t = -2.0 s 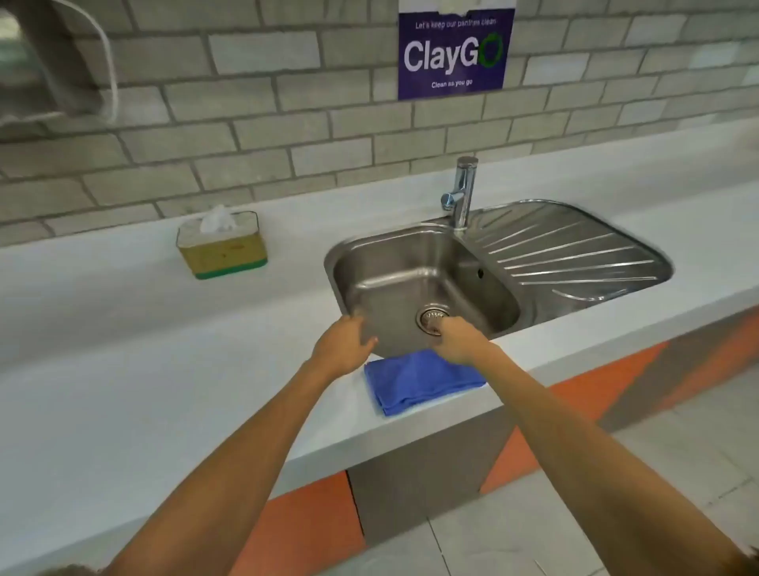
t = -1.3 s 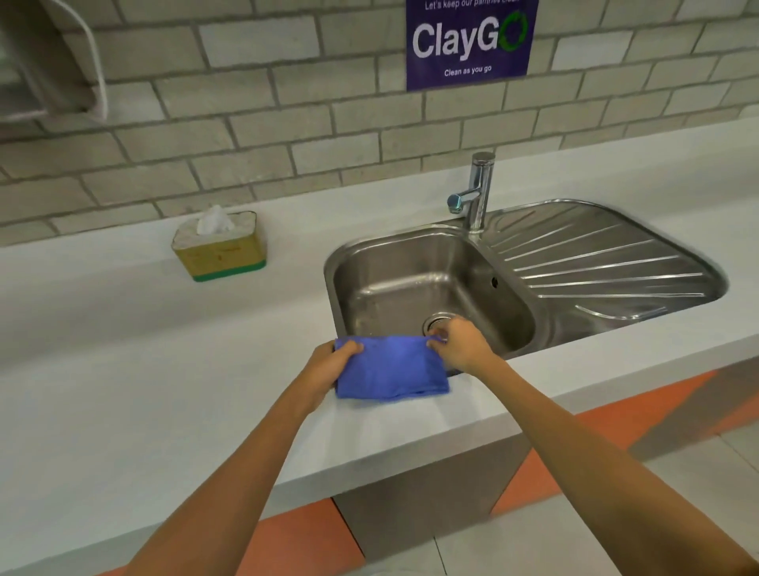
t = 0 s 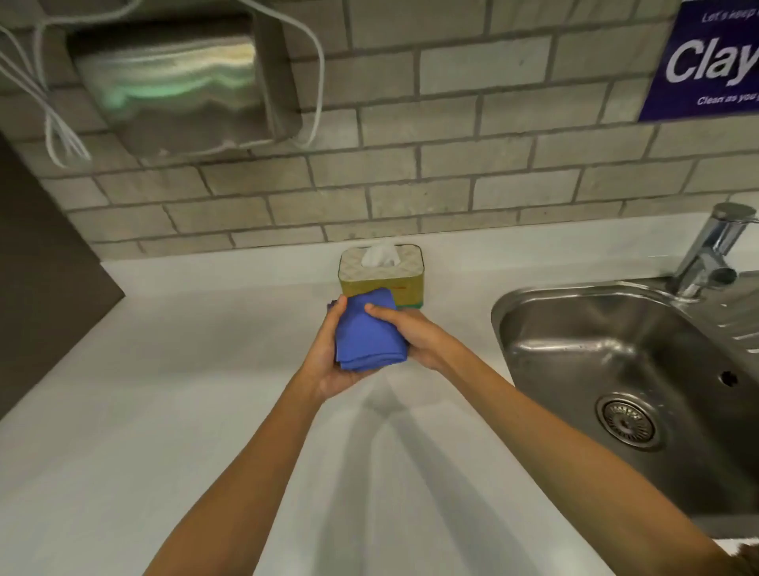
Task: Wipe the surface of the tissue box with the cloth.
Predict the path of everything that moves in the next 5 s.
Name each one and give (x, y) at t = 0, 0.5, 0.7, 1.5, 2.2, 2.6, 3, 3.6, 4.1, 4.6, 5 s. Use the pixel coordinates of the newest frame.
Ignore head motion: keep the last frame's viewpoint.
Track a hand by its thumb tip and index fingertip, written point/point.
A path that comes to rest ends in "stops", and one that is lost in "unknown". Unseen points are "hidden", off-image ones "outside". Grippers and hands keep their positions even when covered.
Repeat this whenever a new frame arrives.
blue cloth: (369, 331) (314, 308) (310, 300) (328, 326) (319, 368) (321, 341) (351, 337) (354, 333) (374, 334) (377, 342) (386, 341)
yellow-green tissue box: (382, 276) (382, 276) (382, 276) (390, 320) (394, 371) (395, 359) (400, 353) (402, 352) (398, 355) stops
left hand: (348, 299)/(380, 311) (303, 293)/(319, 302) (307, 283)/(313, 292) (337, 310)/(338, 320) (329, 330)/(332, 360) (331, 330)/(334, 340) (376, 343)/(356, 315) (371, 343)/(356, 312) (402, 348)/(390, 317) (403, 357)/(393, 323) (412, 350)/(401, 316)
right hand: (363, 305)/(360, 315) (425, 265)/(426, 275) (424, 270)/(429, 276) (426, 318)/(426, 306) (437, 333)/(445, 327) (429, 322)/(431, 336) (430, 320)/(429, 326) (428, 319)/(422, 324) (425, 323)/(425, 327) (427, 316)/(416, 332) (424, 316)/(434, 321)

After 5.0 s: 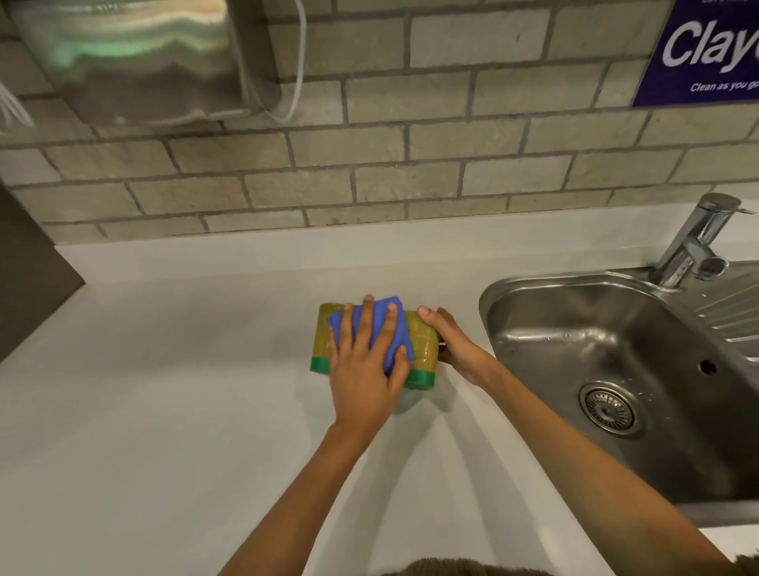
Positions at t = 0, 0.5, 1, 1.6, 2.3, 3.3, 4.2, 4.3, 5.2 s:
blue cloth: (374, 333) (384, 331) (353, 335) (327, 317) (347, 317) (321, 341) (328, 352) (326, 348) (339, 306)
yellow-green tissue box: (379, 344) (375, 337) (376, 344) (372, 341) (376, 320) (372, 326) (379, 328) (381, 329) (393, 329)
left hand: (401, 342)/(388, 306) (410, 343)/(396, 305) (376, 345)/(353, 311) (338, 319)/(308, 297) (352, 312)/(324, 294) (349, 331)/(319, 329) (349, 346)/(338, 337) (344, 336)/(332, 329) (361, 307)/(334, 281)
right hand: (413, 306)/(422, 311) (412, 306)/(437, 300) (411, 313)/(422, 325) (403, 314)/(423, 327) (388, 305)/(420, 289) (365, 381)/(379, 338) (423, 321)/(417, 311) (423, 316)/(422, 312) (422, 294)/(407, 318)

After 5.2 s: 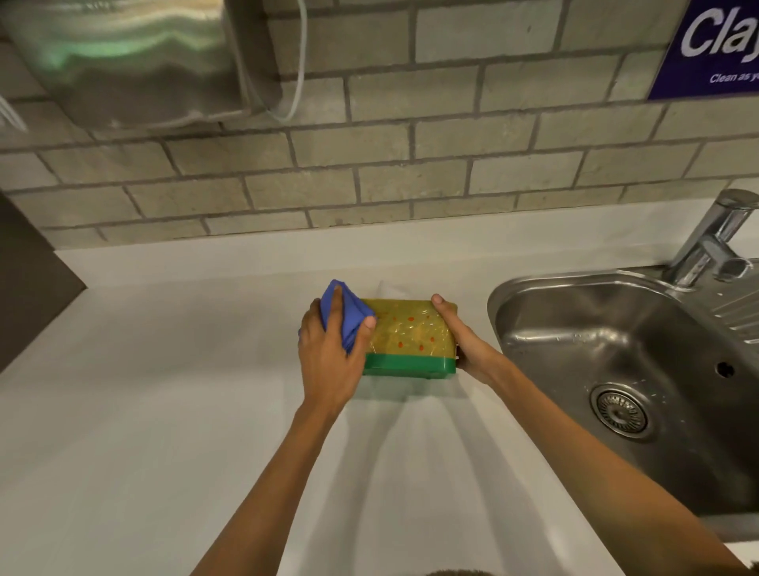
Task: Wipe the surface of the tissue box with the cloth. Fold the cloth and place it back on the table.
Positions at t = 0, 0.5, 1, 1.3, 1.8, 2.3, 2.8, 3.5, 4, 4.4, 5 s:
blue cloth: (345, 314) (347, 323) (360, 314) (369, 336) (370, 331) (400, 332) (409, 325) (364, 348) (349, 360) (357, 372) (385, 439)
yellow-green tissue box: (401, 336) (401, 337) (402, 335) (401, 336) (398, 335) (390, 330) (386, 324) (383, 324) (376, 326) (378, 330) (377, 336)
left hand: (368, 315)/(339, 287) (368, 335)/(355, 304) (391, 326)/(377, 295) (392, 352)/(383, 316) (402, 344)/(387, 307) (436, 347)/(418, 311) (452, 341)/(424, 301) (388, 337)/(345, 329) (349, 339)/(337, 347) (345, 352)/(348, 360) (364, 404)/(409, 430)
right hand: (430, 299)/(415, 323) (434, 306)/(419, 327) (432, 304)/(420, 328) (437, 305)/(424, 330) (436, 305)/(422, 324) (435, 304)/(416, 321) (431, 302)/(415, 318) (395, 324)/(429, 307) (409, 347)/(422, 328) (390, 375)/(406, 350) (377, 449)/(384, 413)

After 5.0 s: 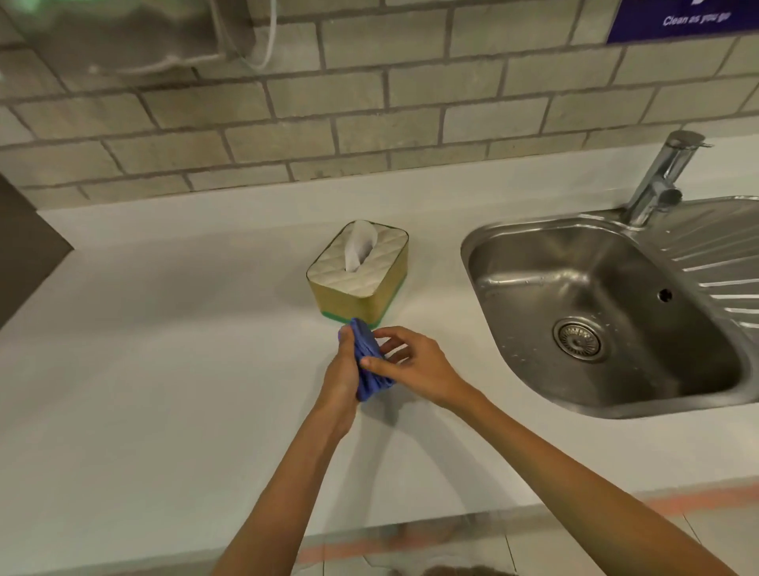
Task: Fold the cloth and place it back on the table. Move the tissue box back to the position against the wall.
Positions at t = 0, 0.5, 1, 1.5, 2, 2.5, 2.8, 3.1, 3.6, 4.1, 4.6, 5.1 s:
blue cloth: (369, 360) (441, 347) (564, 414) (584, 434) (580, 445) (580, 445) (580, 445) (580, 445) hidden hidden hidden hidden
yellow-green tissue box: (358, 274) (358, 274) (358, 274) (358, 274) (358, 274) (358, 274) (361, 275) (360, 272) (361, 247) (353, 222) (352, 216) (351, 215)
left hand: (348, 324)/(388, 345) (398, 304)/(415, 317) (538, 415)/(529, 398) (558, 441)/(530, 416) (551, 396)/(518, 375) (452, 291)/(449, 294) (363, 299)/(366, 297) (348, 285)/(351, 289) (321, 236)/(330, 241) (312, 204)/(316, 213) (310, 200)/(313, 211) (311, 196)/(302, 208)
right hand: (360, 358)/(366, 333) (481, 345)/(472, 331) (636, 412)/(620, 398) (665, 440)/(665, 416) (660, 390)/(660, 370) (533, 278)/(532, 270) (448, 256)/(450, 256) (415, 240)/(427, 239) (403, 227)/(406, 230) (389, 213)/(393, 213) (387, 208)/(391, 209) (389, 203)/(400, 204)

